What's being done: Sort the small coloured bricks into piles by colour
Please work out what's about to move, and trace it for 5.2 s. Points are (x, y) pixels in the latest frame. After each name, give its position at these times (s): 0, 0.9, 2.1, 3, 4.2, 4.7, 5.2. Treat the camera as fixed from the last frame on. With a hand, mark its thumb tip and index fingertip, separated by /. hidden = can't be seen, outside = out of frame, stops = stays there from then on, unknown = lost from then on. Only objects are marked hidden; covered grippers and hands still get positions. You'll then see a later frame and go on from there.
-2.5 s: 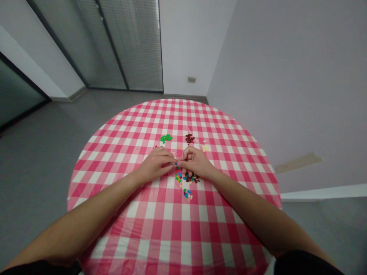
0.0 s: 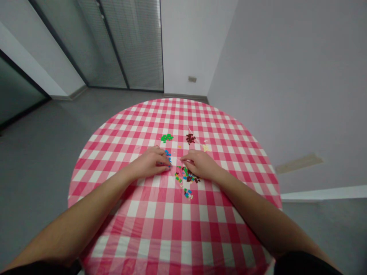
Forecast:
small green brick: (181, 159) (179, 162) (180, 156) (178, 152) (176, 149) (172, 142) hidden
left hand: (169, 167)/(171, 168) (178, 167)/(178, 168) (161, 145)/(162, 147) (158, 147)/(161, 150) (173, 153)/(177, 147) (171, 151)/(172, 144) (168, 148)/(169, 138)
right hand: (184, 162)/(179, 161) (182, 162)/(181, 163) (181, 156)/(181, 158) (183, 155)/(178, 151) (183, 155)/(177, 149) (184, 156)/(177, 150) (189, 170)/(183, 170)

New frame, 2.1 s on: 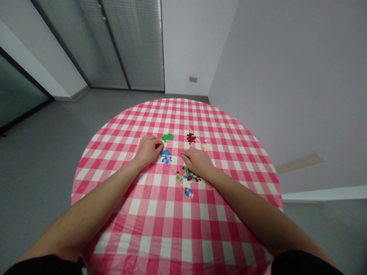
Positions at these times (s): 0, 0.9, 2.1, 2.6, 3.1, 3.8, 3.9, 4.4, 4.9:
small green brick: (181, 155) (178, 151) (177, 148) (173, 142) hidden hidden hidden hidden hidden
small green brick: hidden hidden hidden hidden hidden (188, 163) (188, 163) (186, 163) (178, 157)
left hand: (162, 145)/(163, 147) (159, 146)/(162, 149) (173, 153)/(178, 147) (172, 150)/(173, 144) (169, 147)/(170, 138) (169, 148)/(169, 147) (169, 148)/(169, 147) (168, 147)/(169, 146) (177, 157)/(177, 158)
right hand: (182, 155)/(182, 158) (183, 155)/(179, 151) (184, 154)/(178, 148) (184, 155)/(178, 150) (189, 169)/(184, 170) (192, 165)/(189, 166) (192, 164)/(189, 166) (189, 163)/(187, 166) (180, 158)/(181, 160)

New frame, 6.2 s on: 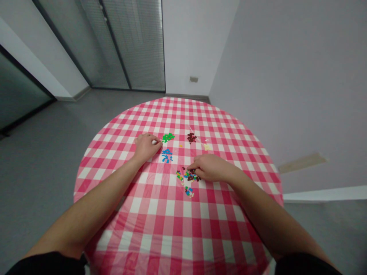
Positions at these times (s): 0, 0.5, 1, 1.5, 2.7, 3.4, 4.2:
small green brick: (187, 170) (179, 154) (176, 150) (175, 146) hidden hidden hidden
small dark brown brick: hidden hidden hidden hidden (187, 161) (195, 149) (195, 145)
left hand: (161, 142)/(159, 143) (159, 143)/(164, 143) (164, 144)/(168, 142) (170, 151)/(175, 146) (169, 146)/(171, 144) (168, 148)/(171, 147) (169, 151)/(173, 150)
right hand: (197, 170)/(188, 174) (188, 160)/(179, 153) (185, 157)/(177, 148) (186, 155)/(179, 150) (191, 162)/(186, 163) (199, 151)/(195, 152) (197, 146)/(196, 147)

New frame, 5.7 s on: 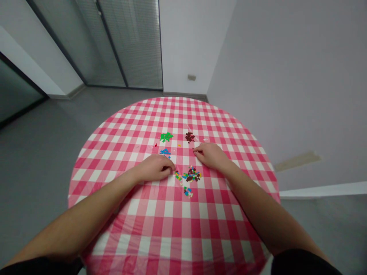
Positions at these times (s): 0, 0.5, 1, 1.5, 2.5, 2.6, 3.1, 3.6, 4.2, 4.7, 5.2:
small dark brown brick: (193, 150) (192, 145) (191, 142) hidden hidden hidden hidden hidden hidden hidden hidden
small dark brown brick: hidden (176, 171) (176, 171) (177, 171) (171, 166) (179, 157) (192, 146) (191, 145) (191, 145) (190, 142) (189, 142)
left hand: (169, 170)/(174, 173) (167, 170)/(173, 174) (165, 169)/(171, 174) (174, 172)/(176, 175) (167, 174)/(163, 175) (168, 174)/(162, 175) (169, 174)/(162, 175) (169, 174)/(162, 176) (169, 176)/(162, 176) (171, 176)/(171, 178) (171, 171)/(173, 174)
right hand: (196, 152)/(193, 154) (197, 147)/(191, 144) (196, 146)/(191, 143) (182, 172)/(178, 173) (174, 169)/(174, 171) (181, 158)/(179, 160) (194, 145)/(192, 146) (192, 146)/(191, 147) (194, 147)/(192, 146) (193, 145)/(190, 143) (193, 146)/(190, 143)

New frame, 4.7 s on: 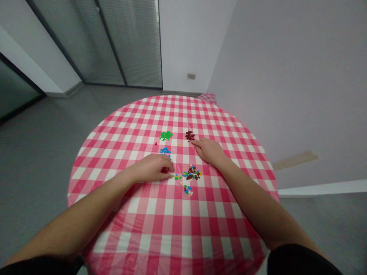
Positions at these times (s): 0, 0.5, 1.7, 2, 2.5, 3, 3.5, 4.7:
small green brick: (173, 175) (173, 171) (158, 140) (159, 139) (161, 139) stops
left hand: (171, 175)/(171, 176) (171, 169)/(173, 173) (155, 139)/(159, 138) (155, 140)/(160, 138) (157, 140)/(161, 136) (157, 141)/(162, 137) (157, 140)/(161, 138) (160, 141)/(161, 140)
right hand: (193, 144)/(190, 141) (193, 144)/(190, 142) (191, 148)/(187, 145) (184, 158)/(180, 158) stops

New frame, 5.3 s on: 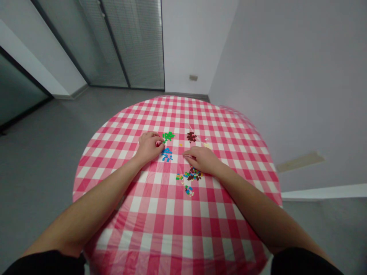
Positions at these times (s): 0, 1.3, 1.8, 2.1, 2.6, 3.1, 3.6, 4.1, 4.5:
left hand: (163, 143)/(164, 142) (163, 143)/(164, 144) (162, 145)/(163, 144) (161, 144)/(164, 145) (160, 143)/(165, 142) (160, 143)/(165, 141) (158, 142)/(163, 144) (158, 141)/(162, 144) (177, 157)/(180, 157)
right hand: (187, 157)/(182, 156) (187, 157)/(182, 156) (186, 157)/(182, 156) (187, 156)/(182, 154) (187, 157)/(182, 155) (187, 158)/(182, 155) (179, 183)/(178, 185) (176, 177)/(175, 179) (180, 155)/(186, 154)

